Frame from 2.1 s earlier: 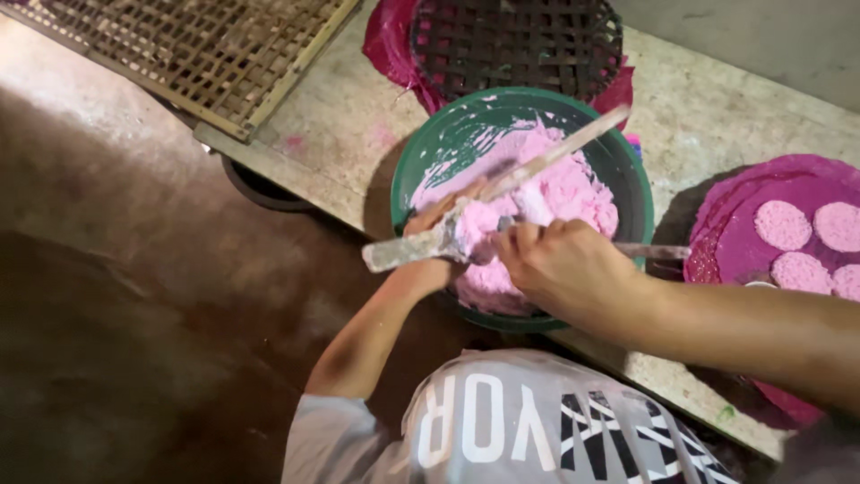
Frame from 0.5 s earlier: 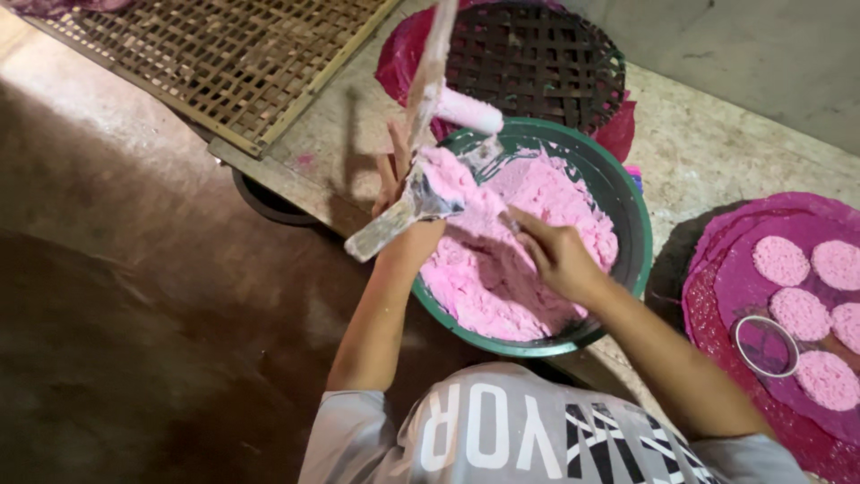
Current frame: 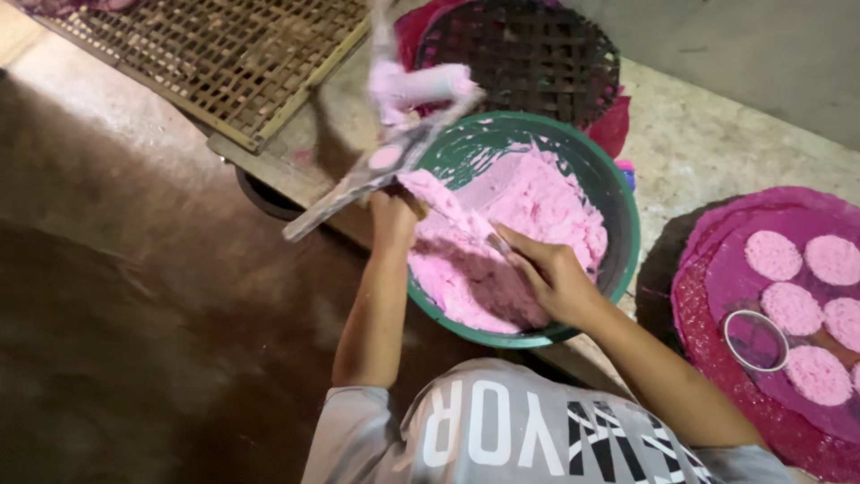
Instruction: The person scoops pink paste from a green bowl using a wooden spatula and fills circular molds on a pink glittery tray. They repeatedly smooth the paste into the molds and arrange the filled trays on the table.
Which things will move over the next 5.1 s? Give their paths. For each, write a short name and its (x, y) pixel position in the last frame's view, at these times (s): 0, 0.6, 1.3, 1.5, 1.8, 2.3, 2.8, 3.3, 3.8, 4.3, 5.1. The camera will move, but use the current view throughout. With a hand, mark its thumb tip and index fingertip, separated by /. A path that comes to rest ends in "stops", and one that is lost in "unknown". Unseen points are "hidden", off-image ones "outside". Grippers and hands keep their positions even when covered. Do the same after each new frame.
wooden hand press with brass nozzle: (396, 134) (777, 361) outside outside (846, 359) outside (788, 278) (817, 286) (807, 297) (813, 290) outside
wooden spatula: (484, 234) (505, 236) stops
white ring mold: (755, 340) (755, 340) (755, 340) (755, 340) (755, 340) (755, 340) (755, 340) (755, 340) (755, 340) (755, 340) (748, 306)
left hand: (412, 173)/(411, 171) (665, 373)/(692, 344) (835, 460)/(825, 431) (832, 402)/(813, 373) (801, 247)/outside (758, 220)/(790, 196) (688, 197)/(711, 192) (716, 198)/(742, 200) (719, 212)/(738, 212) (740, 198)/(764, 201) (747, 339)/(743, 261)
right hand: (518, 255)/(504, 221) outside outside outside outside outside (853, 307)/(824, 354) outside (859, 323)/(856, 387) outside/(849, 367) outside

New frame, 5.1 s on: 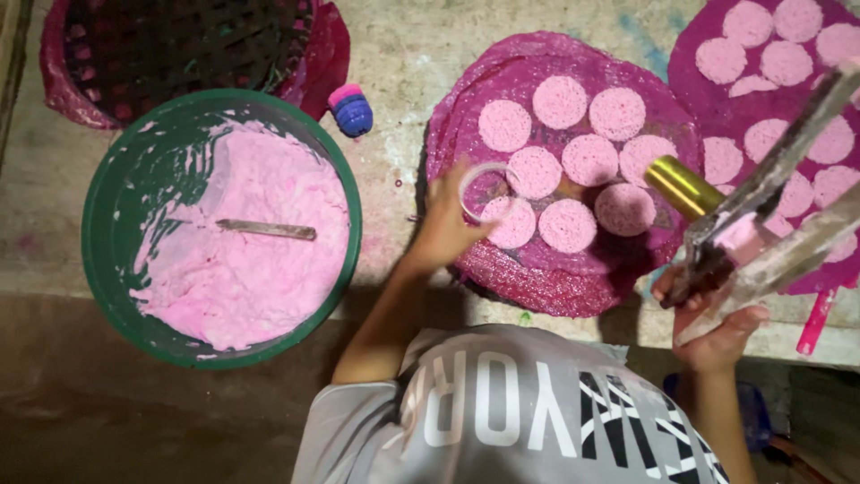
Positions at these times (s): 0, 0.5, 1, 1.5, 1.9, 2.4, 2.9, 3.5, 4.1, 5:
wooden hand press with brass nozzle: (746, 235) (722, 211) (503, 140) (482, 150) (473, 132) (484, 131) (485, 128) (593, 112) (595, 96) (380, 60)
white ring mold: (489, 192) (478, 167) (472, 175) (472, 175) (472, 175) (472, 175) (472, 175) (477, 173) (440, 197) (403, 283)
left hand: (499, 225)/(464, 153) (478, 169)/(440, 115) (367, 73)/(397, 78) (370, 104)/(388, 112) (355, 75)/(378, 92) (372, 83)/(392, 95) (362, 80)/(410, 79) (457, 199)/(450, 136) (446, 234)/(400, 164) (419, 242)/(416, 213)
right hand: (770, 319)/(694, 285) (737, 293)/(667, 251) (552, 139)/(566, 194) (514, 148)/(552, 188) (508, 140)/(529, 162) (517, 134)/(540, 164) (525, 138)/(541, 166) (626, 177)/(587, 200) (608, 173)/(573, 182) (490, 100)/(485, 62)

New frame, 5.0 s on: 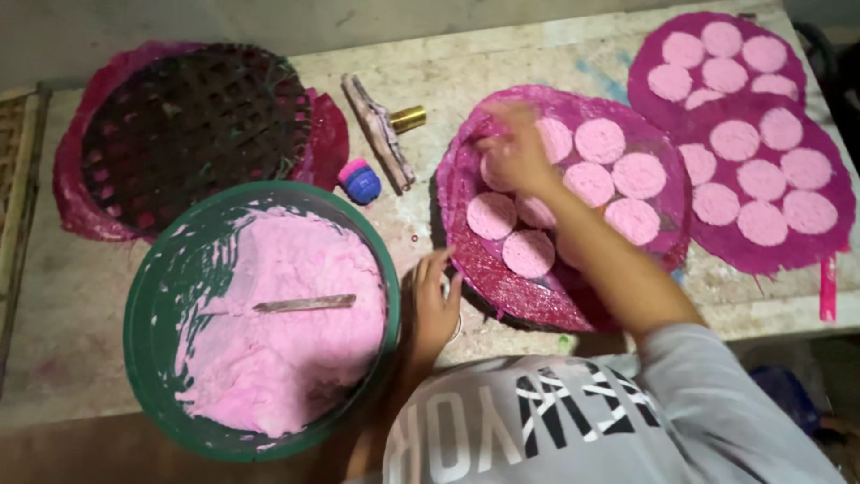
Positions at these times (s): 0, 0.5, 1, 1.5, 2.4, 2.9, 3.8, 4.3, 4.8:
wooden hand press with brass nozzle: (383, 130) (383, 130) (383, 130) (383, 130) (383, 130) (383, 130) (439, 95) (530, 423) outside
white ring mold: (441, 323) (438, 321) (436, 320) (436, 320) (436, 320) (436, 320) (505, 259) (532, 247) (532, 247)
round purple mesh sheet with pink discs: (571, 192) (575, 192) (577, 190) (602, 192) (766, 252) (766, 252) (766, 252) hidden hidden
left hand: (458, 277)/(452, 251) (488, 175)/(477, 150) (493, 168)/(493, 157) (555, 141)/(550, 140) (716, 181)/(719, 164) (420, 351)/(399, 338) (483, 276)/(466, 264) (540, 452)/(546, 410) outside
right hand: (495, 143)/(486, 113) (683, 200)/(697, 189) (694, 193)/(700, 186) (746, 191)/(753, 193) outside (513, 244)/(514, 232) (477, 129)/(446, 102) (614, 459)/(569, 407) outside

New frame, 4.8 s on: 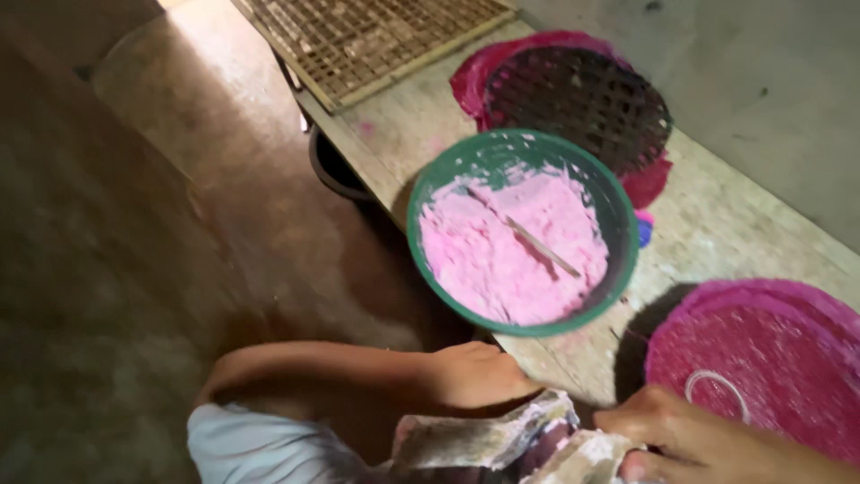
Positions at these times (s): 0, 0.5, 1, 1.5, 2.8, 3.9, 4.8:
wooden hand press with brass nozzle: (524, 444) (494, 258) (435, 167) (456, 196) (460, 164) (500, 222) (503, 195)
wooden spatula: (540, 247) (540, 247) (517, 213) (596, 194) (542, 215) (616, 250) (637, 250)
left hand: (523, 401)/(558, 391) (436, 241)/(451, 245) (436, 175)/(434, 166) (460, 201)/(458, 188) (463, 170)/(455, 151) (496, 226)/(499, 224) (481, 198)/(499, 158)
right hand: (626, 469)/(615, 461) (624, 231)/(613, 212) (527, 227)/(532, 212) (611, 197)/(613, 195) (548, 222)/(543, 216) (529, 231)/(520, 213) (543, 223)/(546, 215)

